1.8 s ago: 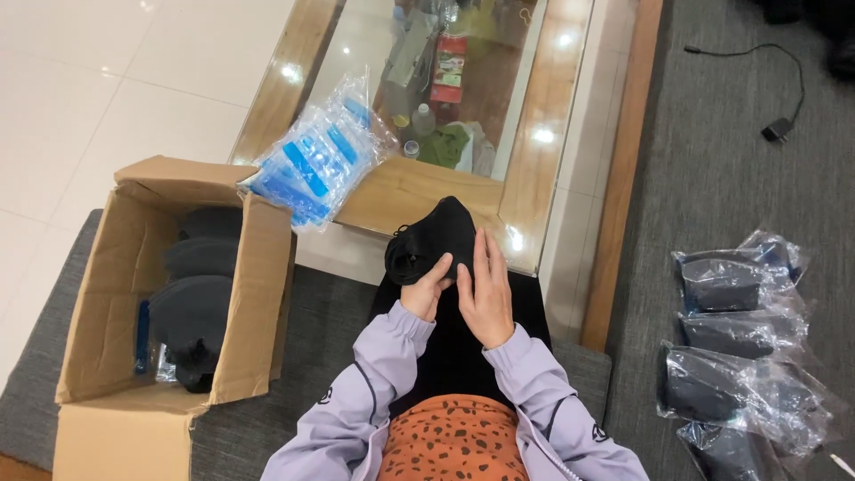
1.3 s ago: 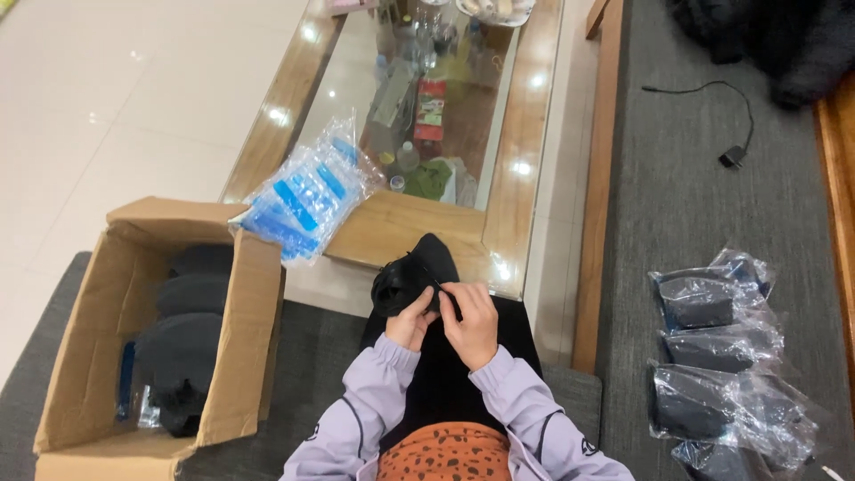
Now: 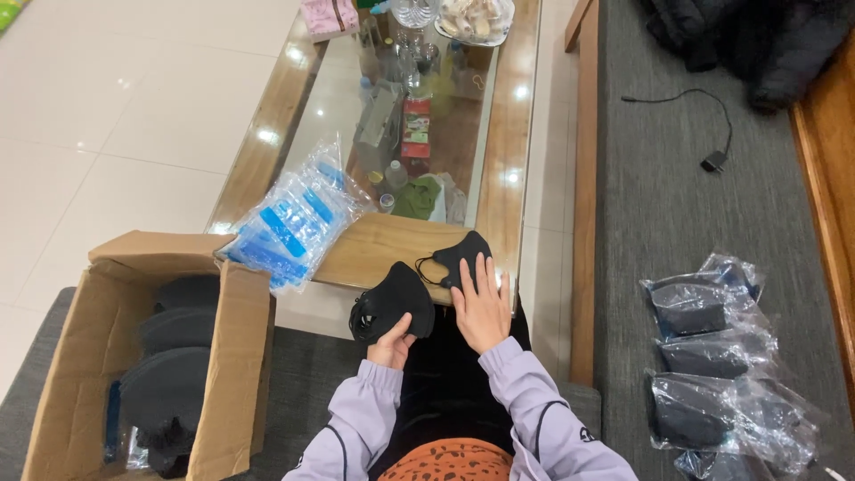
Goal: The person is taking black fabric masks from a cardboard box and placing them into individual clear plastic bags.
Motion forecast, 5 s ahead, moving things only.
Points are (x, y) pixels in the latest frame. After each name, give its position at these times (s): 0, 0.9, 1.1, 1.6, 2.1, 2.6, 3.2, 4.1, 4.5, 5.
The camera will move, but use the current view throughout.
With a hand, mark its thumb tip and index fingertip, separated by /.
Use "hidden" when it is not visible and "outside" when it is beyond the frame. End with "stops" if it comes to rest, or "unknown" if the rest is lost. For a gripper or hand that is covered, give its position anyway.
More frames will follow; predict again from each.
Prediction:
black fabric mask: hidden hidden hidden (421, 283) (420, 281) (461, 264) (466, 263) stops
left hand: (406, 315)/(406, 304) (421, 316)/(417, 299) (423, 317)/(417, 299) (422, 315)/(416, 298) (424, 315)/(417, 295) (399, 311)/(406, 305) (406, 309)/(412, 306) (426, 319)/(420, 310) stops
right hand: (454, 286)/(461, 259) (430, 315)/(438, 282) (432, 314)/(440, 281) (434, 314)/(432, 297) (437, 309)/(434, 300) (477, 282)/(479, 280) (484, 282)/(498, 264) (440, 309)/(443, 280) (437, 315)/(445, 283) (437, 317)/(437, 299)

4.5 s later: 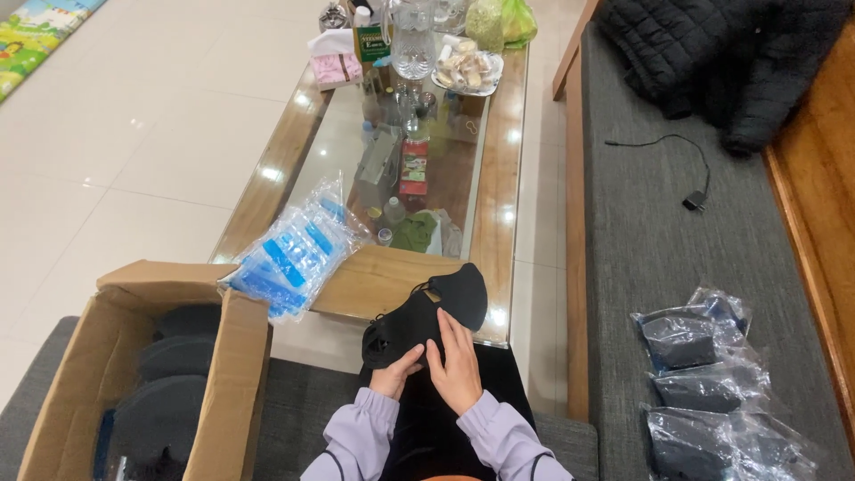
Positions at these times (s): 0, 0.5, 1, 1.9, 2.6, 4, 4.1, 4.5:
black fabric mask: hidden hidden (415, 314) (412, 312) (459, 294) stops
left hand: (422, 349)/(414, 333) (420, 348)/(413, 329) (416, 346)/(411, 331) (420, 342)/(411, 328) (396, 331)/(401, 337) (420, 347)/(410, 328) (422, 348)/(413, 330) (430, 353)/(422, 333)
right hand: (431, 342)/(438, 311) (431, 344)/(431, 326) (425, 347)/(421, 338) (435, 336)/(428, 330) (475, 311)/(488, 306) (433, 338)/(437, 307) (432, 336)/(439, 302) (434, 323)/(432, 296)

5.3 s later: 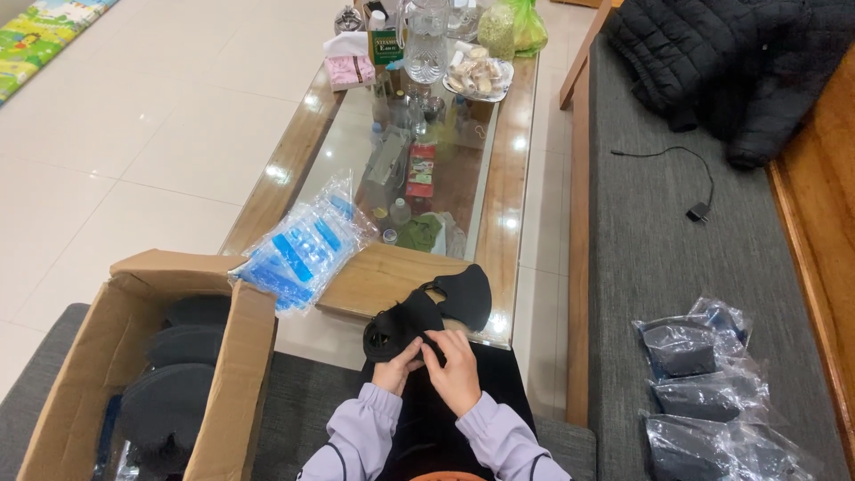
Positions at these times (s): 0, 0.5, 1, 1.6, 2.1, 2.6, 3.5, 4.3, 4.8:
stack of black fabric masks: (394, 334) (396, 337) (388, 325) (396, 328) (401, 330) (402, 330) (414, 341) (403, 337) (395, 335)
black fabric mask: (422, 313) (422, 315) (453, 289) (466, 292) stops
left hand: (420, 341)/(414, 326) (420, 343)/(412, 324) (402, 330)/(408, 326) (401, 329)/(409, 327) (411, 340)/(410, 328) (413, 340)/(410, 328) (440, 351)/(426, 335) (428, 345)/(416, 330) (422, 340)/(412, 325)
right hand: (425, 344)/(426, 334) (449, 326)/(448, 321) (473, 310)/(473, 304) (485, 312)/(495, 298) (476, 314)/(480, 301) (477, 317)/(481, 302) (447, 323)/(449, 299) (435, 334)/(438, 327) (436, 338)/(434, 332)

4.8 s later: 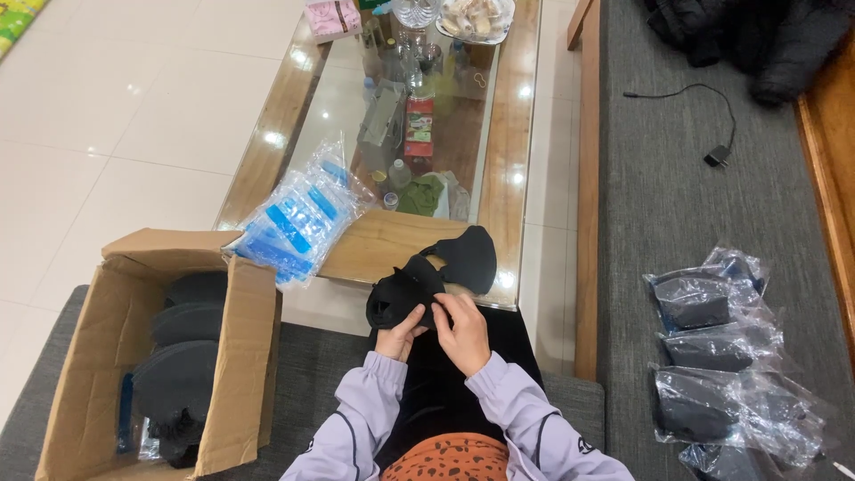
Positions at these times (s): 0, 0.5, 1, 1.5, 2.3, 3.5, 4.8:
black fabric mask: (422, 277) (417, 277) (464, 254) stops
left hand: (424, 305)/(413, 289) (424, 308)/(414, 294) (399, 296)/(401, 293) (401, 289)/(408, 293) (425, 308)/(414, 292) (435, 308)/(419, 295) (423, 298)/(411, 291)
right hand: (436, 304)/(434, 298) (445, 295)/(437, 289) (481, 273)/(481, 269) (486, 272)/(498, 262) (433, 293)/(444, 263) (437, 293)/(440, 265) (432, 294)/(431, 280)

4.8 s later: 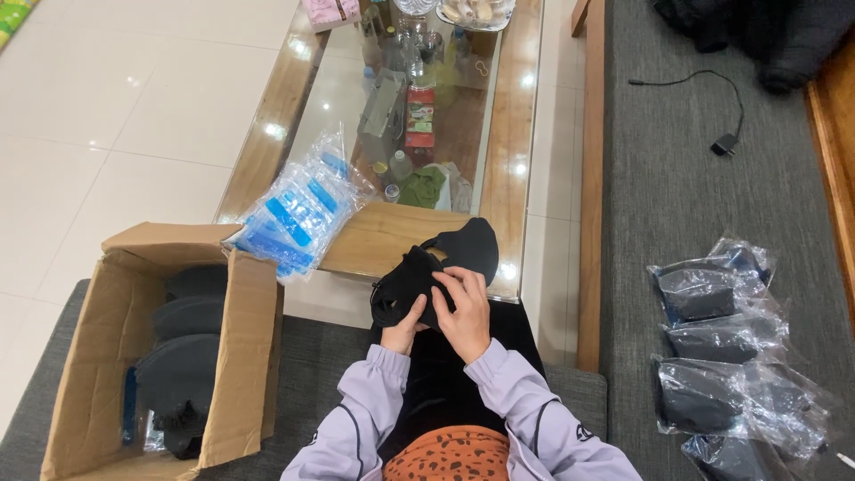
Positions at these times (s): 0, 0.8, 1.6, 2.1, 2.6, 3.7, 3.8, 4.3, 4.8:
black fabric mask: (423, 271) (418, 266) (472, 241) (470, 245) (479, 244) stops
black fabric mask: hidden hidden hidden hidden hidden (425, 270) (424, 271) (421, 269) (459, 246)
left hand: (426, 291)/(414, 284) (423, 295)/(417, 286) (414, 284)/(411, 279) (420, 296)/(416, 287) (442, 306)/(426, 288) (423, 296)/(414, 285) (423, 295)/(414, 282) (421, 295)/(412, 282) (403, 289)/(406, 282)
right hand: (436, 287)/(435, 274) (438, 288)/(435, 281) (485, 266)/(499, 252) (482, 268)/(490, 250) (449, 275)/(459, 245) (428, 304)/(422, 292) (431, 301)/(425, 292) (442, 289)/(436, 281) (477, 270)/(481, 260)

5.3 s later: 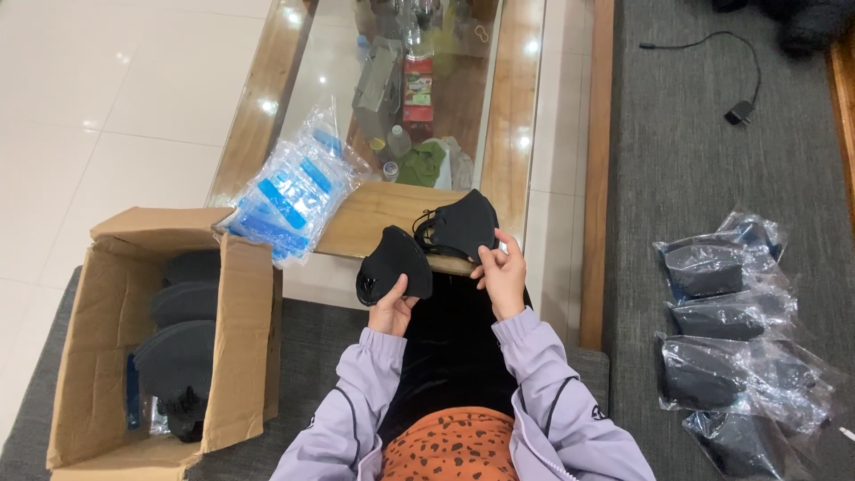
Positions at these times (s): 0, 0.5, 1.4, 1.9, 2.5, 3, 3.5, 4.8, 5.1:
stack of black fabric masks: (394, 269) (398, 267) (412, 276) (415, 281) (417, 282) (411, 281) (396, 275) stops
black fabric mask: hidden hidden hidden hidden hidden hidden (421, 251) (464, 222) (464, 222)
left hand: (400, 274)/(401, 262) (403, 271)/(405, 261) (428, 283)/(417, 267) (440, 287)/(425, 270) (442, 286)/(428, 274) (438, 285)/(425, 271) (419, 276)/(411, 264) (395, 277)/(394, 266) (405, 275)/(399, 261)
right hand: (484, 250)/(494, 235) (475, 251)/(482, 233) (457, 257)/(458, 239) (443, 264)/(445, 239) (442, 263)/(443, 235) (439, 267)/(440, 261) (428, 284)/(425, 276) (485, 237)/(486, 234) (488, 237)/(488, 232)

